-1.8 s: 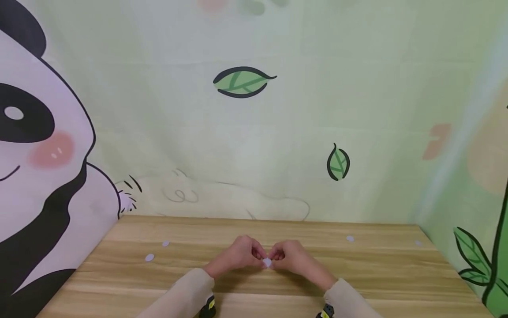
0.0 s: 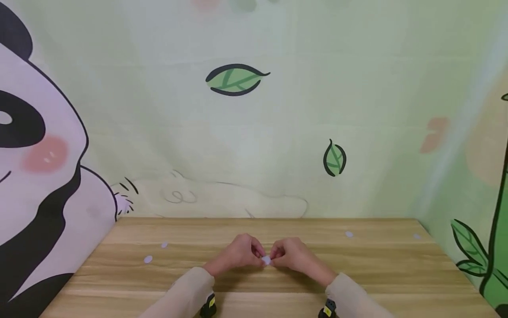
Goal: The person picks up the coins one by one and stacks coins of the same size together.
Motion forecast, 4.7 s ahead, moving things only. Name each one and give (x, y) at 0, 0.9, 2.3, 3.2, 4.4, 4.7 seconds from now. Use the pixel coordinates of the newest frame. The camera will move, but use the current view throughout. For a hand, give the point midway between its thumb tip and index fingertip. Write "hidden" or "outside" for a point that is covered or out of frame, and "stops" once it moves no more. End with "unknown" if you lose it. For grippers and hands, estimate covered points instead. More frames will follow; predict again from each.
right hand: (267, 253) (307, 233) (343, 221) (340, 227) stops

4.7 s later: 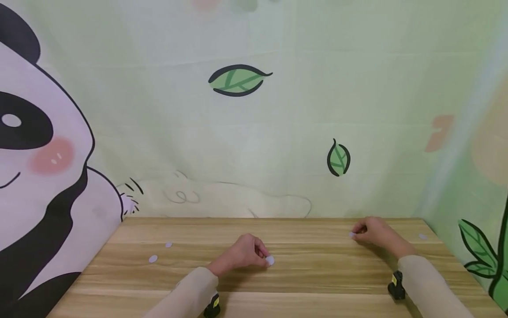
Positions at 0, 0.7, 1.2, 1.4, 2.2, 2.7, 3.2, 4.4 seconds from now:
medium silver coin: (352, 235) (353, 234) (349, 232) (349, 231) (346, 231) (340, 231) (335, 232) (326, 237)
right hand: (342, 230) (342, 229) (339, 227) (340, 227) (335, 227) (329, 226) (325, 227) (317, 232)

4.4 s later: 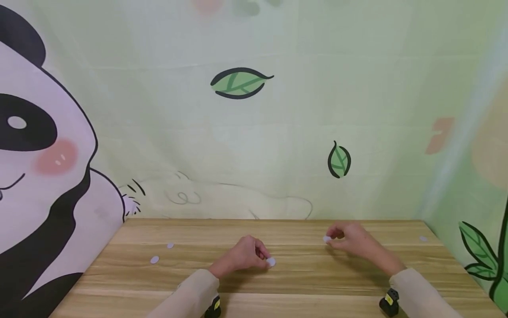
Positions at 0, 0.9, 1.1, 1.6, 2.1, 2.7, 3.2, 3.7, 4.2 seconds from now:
medium silver coin: (327, 238) (316, 250) (314, 252) (307, 256) (304, 259) (296, 262) (292, 263) stops
right hand: (318, 233) (308, 243) (306, 245) (300, 250) (297, 252) (290, 254) stops

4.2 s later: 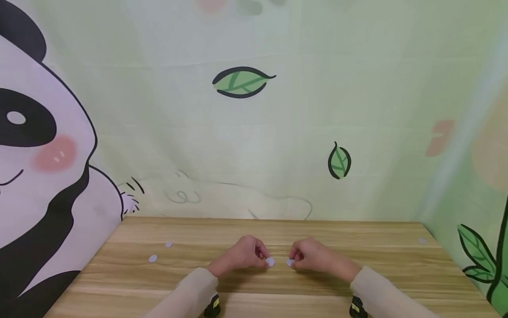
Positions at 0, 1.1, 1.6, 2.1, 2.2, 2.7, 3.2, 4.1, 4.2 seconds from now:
left hand: (264, 254) (259, 249) (229, 239) (201, 245) (198, 247) (186, 249) (169, 254) (161, 250) (160, 250)

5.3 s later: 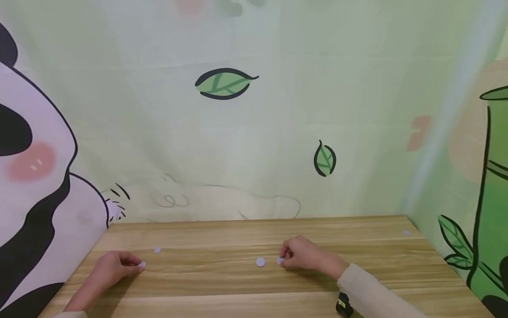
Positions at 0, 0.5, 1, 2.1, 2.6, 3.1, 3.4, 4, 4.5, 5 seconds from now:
medium silver coin: (142, 265) (142, 265) (142, 265) (150, 263) (152, 261) (160, 258) (168, 257) (181, 256) (183, 255) (190, 250)
left hand: (149, 256) (149, 257) (150, 257) (156, 255) (157, 254) (166, 251) (173, 250) (185, 249) (187, 248) (194, 243)

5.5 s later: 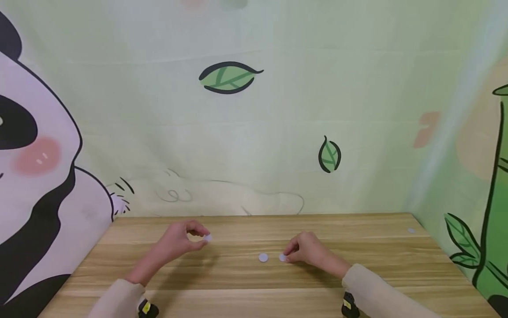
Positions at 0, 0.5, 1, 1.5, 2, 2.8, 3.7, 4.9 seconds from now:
medium silver coin: (208, 238) (221, 236) (229, 236) (240, 237) (258, 245) (269, 247) (279, 254) (282, 256)
left hand: (210, 232) (222, 231) (229, 231) (239, 233) (254, 239) (266, 242) (273, 248) (277, 251)

